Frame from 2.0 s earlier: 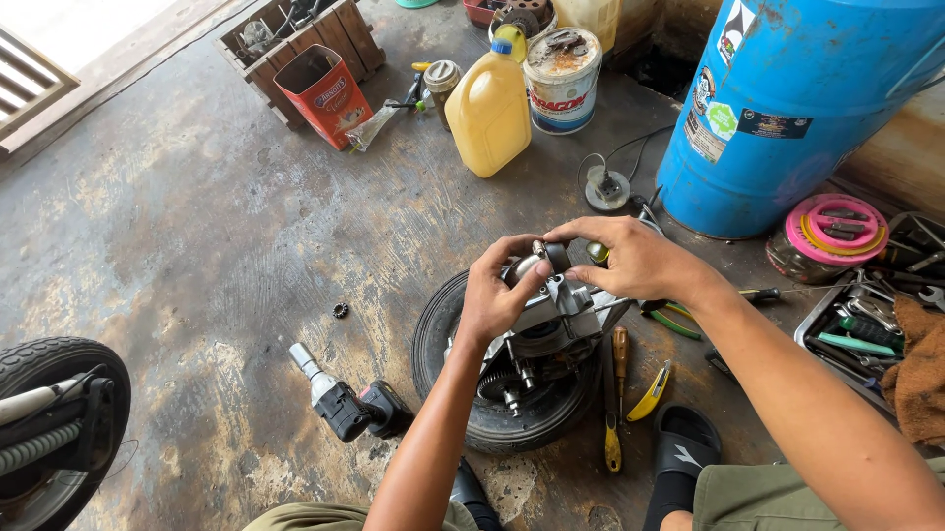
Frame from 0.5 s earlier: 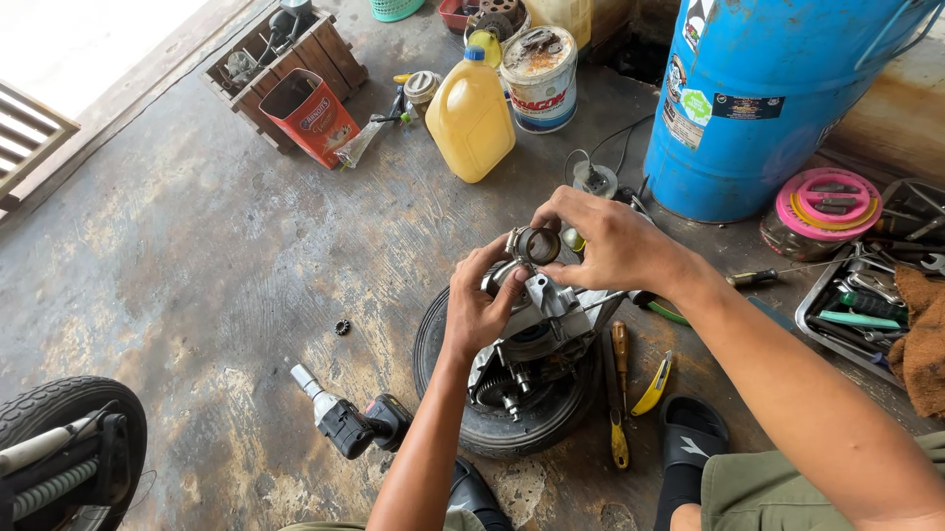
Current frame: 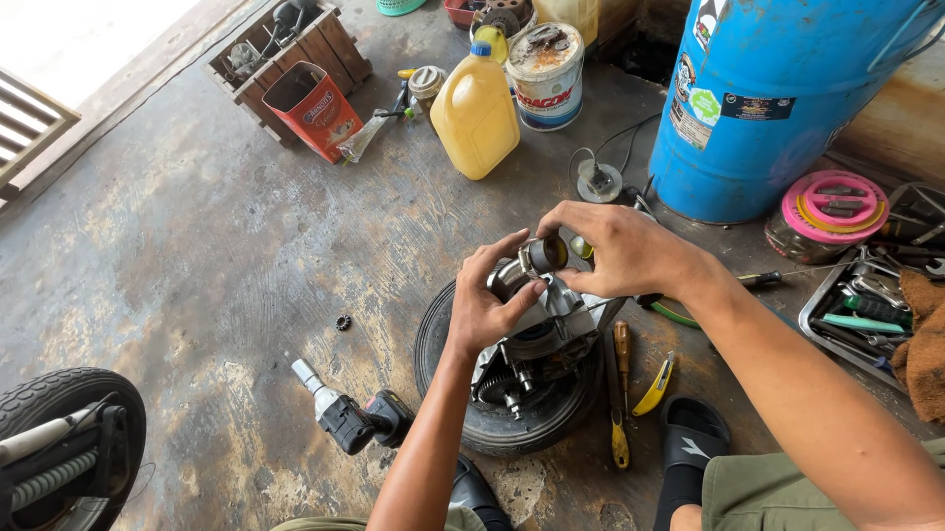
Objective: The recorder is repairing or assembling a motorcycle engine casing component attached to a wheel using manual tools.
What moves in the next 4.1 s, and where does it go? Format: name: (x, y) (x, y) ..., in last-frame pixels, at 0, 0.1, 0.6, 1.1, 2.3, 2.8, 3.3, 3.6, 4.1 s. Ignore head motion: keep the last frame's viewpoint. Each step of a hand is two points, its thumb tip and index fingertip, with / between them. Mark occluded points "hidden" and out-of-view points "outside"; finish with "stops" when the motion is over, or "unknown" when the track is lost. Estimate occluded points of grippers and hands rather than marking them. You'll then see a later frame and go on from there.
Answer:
black rubber sleeve with metal hose clamp: (543, 255) (544, 259) (545, 258) (537, 261) (531, 277) stops
yellow and black handled screwdriver: (583, 249) (584, 252) (584, 255) (576, 260) (582, 281) (577, 281) (573, 279) (575, 278) (567, 282)
left hand: (549, 290)/(524, 232) (552, 293)/(527, 233) (546, 287)/(532, 244) (527, 265)/(526, 247) (514, 289)/(512, 271) (506, 288)/(511, 273) (505, 285)/(510, 272) (510, 285)/(512, 271) (504, 271)/(516, 267)
right hand: (568, 275)/(547, 239) (571, 279)/(549, 242) (566, 276)/(545, 240) (554, 278)/(537, 247) (556, 303)/(536, 252) (551, 294)/(537, 256) (547, 293)/(534, 258) (546, 293)/(535, 257) (539, 291)/(535, 260)

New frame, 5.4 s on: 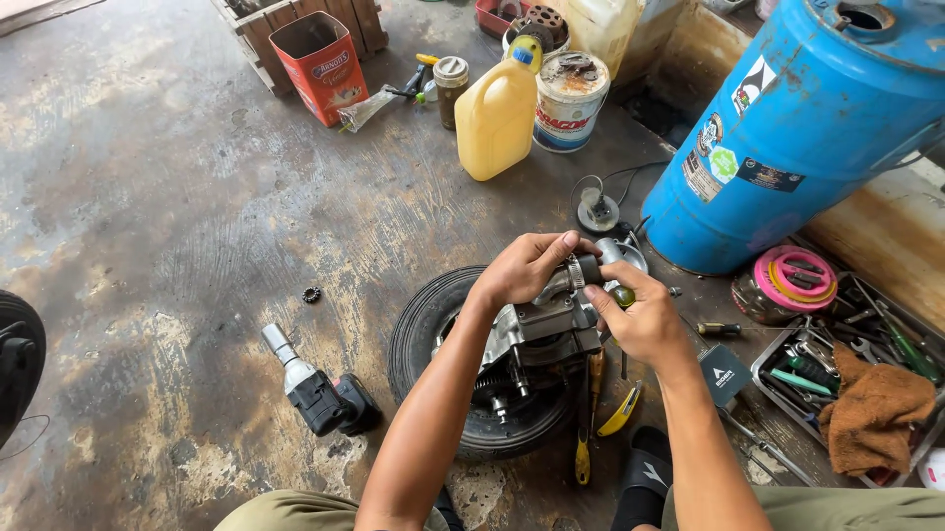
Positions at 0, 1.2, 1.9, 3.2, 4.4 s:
black rubber sleeve with metal hose clamp: (583, 271) (566, 268) stops
yellow and black handled screwdriver: (623, 299) (615, 287) (604, 289) stops
left hand: (578, 236)/(599, 251) (560, 293)/(539, 266) (566, 291)/(543, 265) (561, 295)/(546, 265) (557, 292)/(544, 261)
right hand: (594, 290)/(589, 284) (574, 290)/(582, 252) (573, 291)/(571, 262) (575, 293)/(573, 258) (579, 289)/(575, 252)

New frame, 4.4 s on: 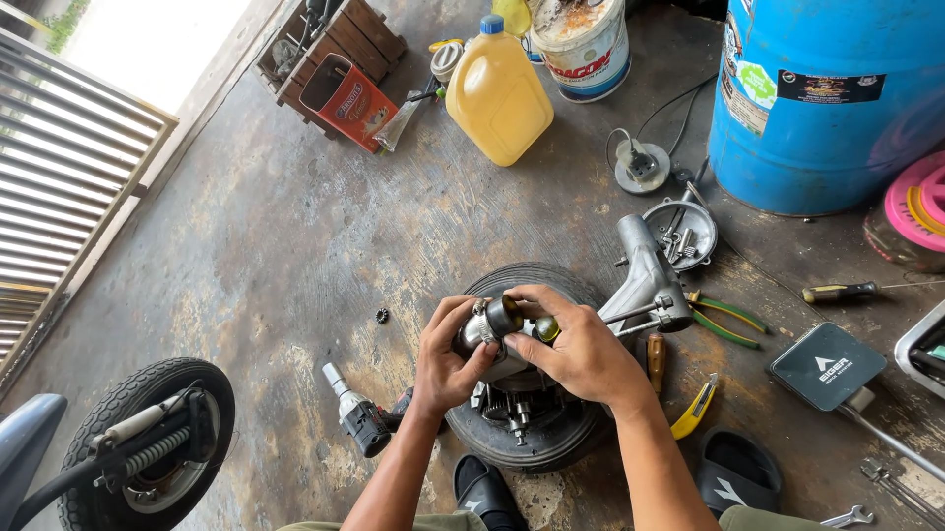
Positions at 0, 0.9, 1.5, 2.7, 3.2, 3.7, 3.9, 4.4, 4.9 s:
black rubber sleeve with metal hose clamp: (501, 314) (511, 319) (511, 318) (516, 319) stops
yellow and black handled screwdriver: (546, 330) (574, 382) (575, 385) (580, 390) (586, 391) (587, 391) (604, 379) (508, 437) (527, 499)
left hand: (495, 344)/(488, 304) (511, 357)/(496, 307) (510, 361)/(493, 302) (515, 353)/(501, 307) (518, 351)/(501, 305) stops
right hand: (514, 340)/(504, 296) (522, 338)/(519, 298) (522, 335)/(525, 303) (528, 339)/(528, 303) (534, 339)/(530, 300) (533, 341)/(528, 299) (560, 330)/(554, 282) (491, 441)/(561, 421) outside/(537, 520)

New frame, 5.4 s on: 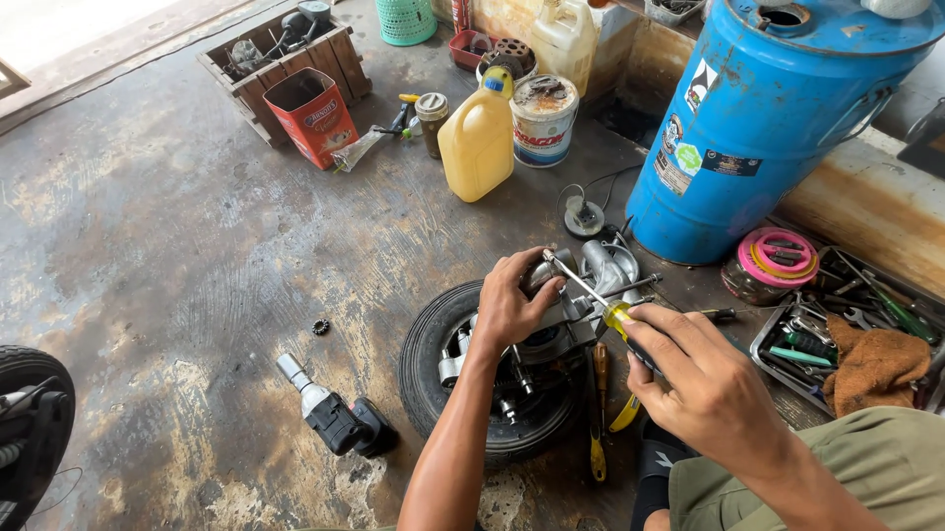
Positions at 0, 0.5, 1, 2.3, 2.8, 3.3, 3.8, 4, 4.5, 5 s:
yellow and black handled screwdriver: (619, 317) (612, 314) (606, 313) (600, 310) (599, 310) (598, 310) (730, 208) (743, 210) (676, 280) (607, 321)
left hand: (561, 285)/(546, 253) (561, 285)/(546, 252) (559, 283)/(544, 251) (558, 282)/(542, 250) (558, 283)/(541, 249) (557, 282)/(539, 250) (554, 288)/(551, 240) (564, 281)/(566, 253) (531, 254)/(555, 261) (530, 246)/(561, 256)
right hand: (641, 359)/(628, 318) (635, 355)/(621, 318) (624, 356)/(611, 320) (609, 343)/(626, 307) (607, 345)/(636, 317) (599, 342)/(633, 314) (733, 204)/(767, 198) (769, 201)/(785, 199) (663, 248)/(665, 233) (581, 280)/(568, 259)

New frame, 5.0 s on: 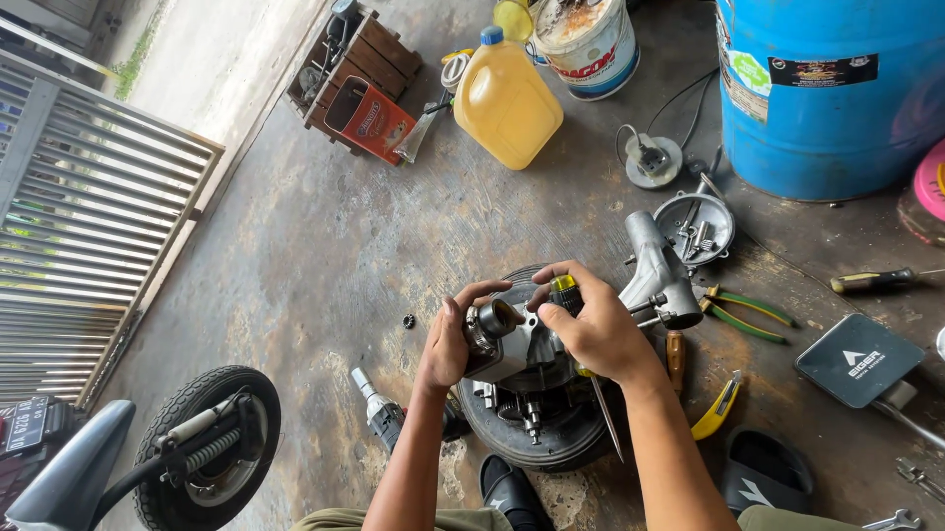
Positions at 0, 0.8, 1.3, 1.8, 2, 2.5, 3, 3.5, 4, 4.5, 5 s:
yellow and black handled screwdriver: (585, 358) (576, 356) (570, 357) (581, 350) (598, 341) (540, 417) (493, 421) (469, 463) (467, 457) stops
left hand: (453, 296)/(520, 283) (486, 314)/(490, 299) (490, 320)/(487, 299) (506, 329)/(494, 294) (507, 337)/(495, 297) (492, 343)/(495, 306) (503, 343)/(505, 293) (506, 339)/(506, 295) stops
right hand: (545, 310)/(532, 284) (523, 301)/(528, 303) (517, 305)/(519, 307) (538, 284)/(539, 293) (559, 268)/(562, 275) (570, 400)/(593, 371) (520, 466)/(509, 407) (488, 504)/(480, 492) (485, 497)/(480, 486) (484, 498)/(482, 488) (479, 494)/(473, 483)

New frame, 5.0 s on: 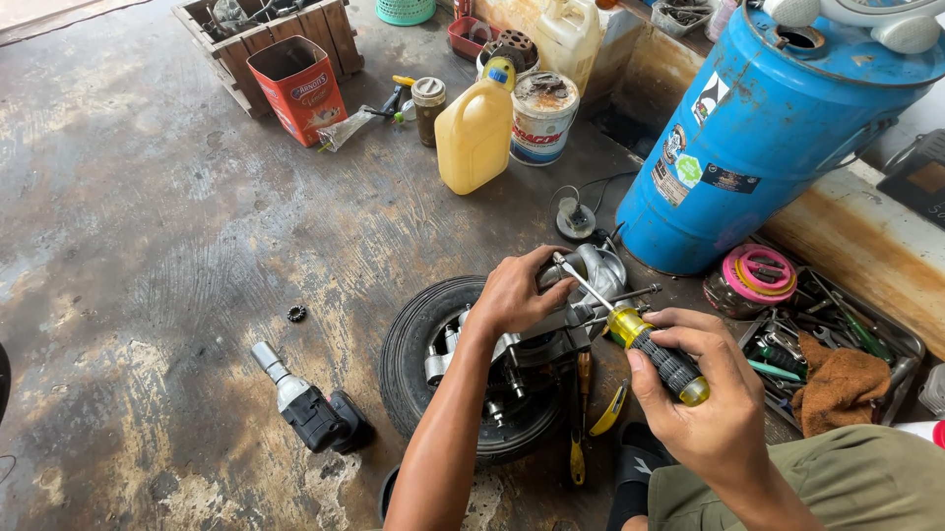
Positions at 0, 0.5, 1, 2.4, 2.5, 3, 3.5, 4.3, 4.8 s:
yellow and black handled screwdriver: (632, 330) (624, 330) (621, 317) (619, 316) (619, 316) (615, 312) (614, 318) (628, 296) (618, 308)
left hand: (569, 287)/(564, 259) (568, 288)/(564, 259) (574, 285)/(563, 248) (570, 287)/(565, 248) (571, 286)/(565, 249) (569, 287)/(564, 240) (571, 286)/(557, 248) stops
right hand: (634, 363)/(660, 339) (627, 355)/(651, 328) (628, 349)/(652, 319) (642, 358)/(640, 317) (641, 358)/(639, 317) (631, 343)/(665, 324) (619, 348)/(645, 315) (669, 323)/(614, 275) (653, 322)/(620, 286)

